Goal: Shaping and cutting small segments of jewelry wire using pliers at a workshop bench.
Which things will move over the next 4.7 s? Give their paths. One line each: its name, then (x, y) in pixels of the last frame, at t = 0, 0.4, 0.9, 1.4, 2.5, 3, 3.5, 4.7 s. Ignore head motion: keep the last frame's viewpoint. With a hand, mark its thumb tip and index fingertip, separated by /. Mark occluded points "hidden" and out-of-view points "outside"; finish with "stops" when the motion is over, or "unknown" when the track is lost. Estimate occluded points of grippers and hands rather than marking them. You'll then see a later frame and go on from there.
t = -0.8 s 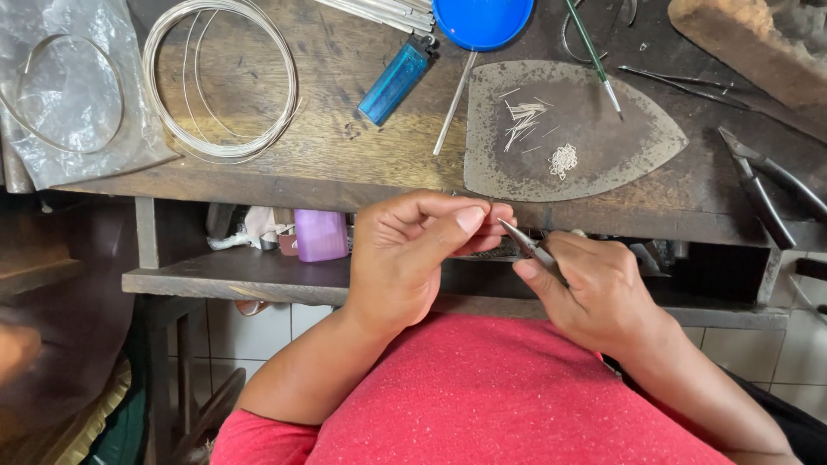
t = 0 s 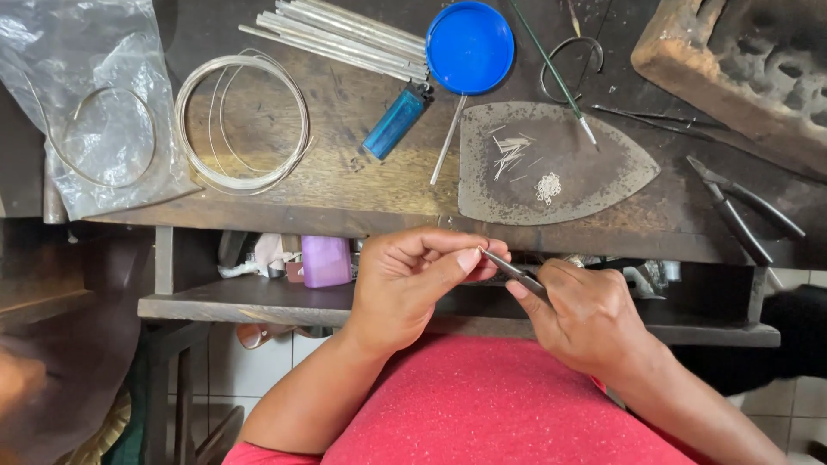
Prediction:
needle-nose pliers: (521, 276) (525, 280) (527, 284) (528, 285) (574, 237) (522, 265) (523, 259) (531, 255)
small bent silver wire piece: (482, 248) (481, 258) (479, 273) (475, 276) (523, 199) stops
left hand: (472, 257)/(483, 248) (467, 262)/(479, 252) (472, 266)/(473, 278) (464, 274)/(471, 284) (478, 256)/(480, 260) (471, 234)/(478, 243) (469, 228)/(475, 241) (470, 238)/(470, 240)
right hand: (516, 286)/(552, 305) (521, 291)/(561, 309) (531, 288)/(581, 300) (537, 291)/(587, 298) (575, 259)/(625, 282) (523, 275)/(561, 296) (516, 266)/(562, 288) (523, 271)/(574, 281)

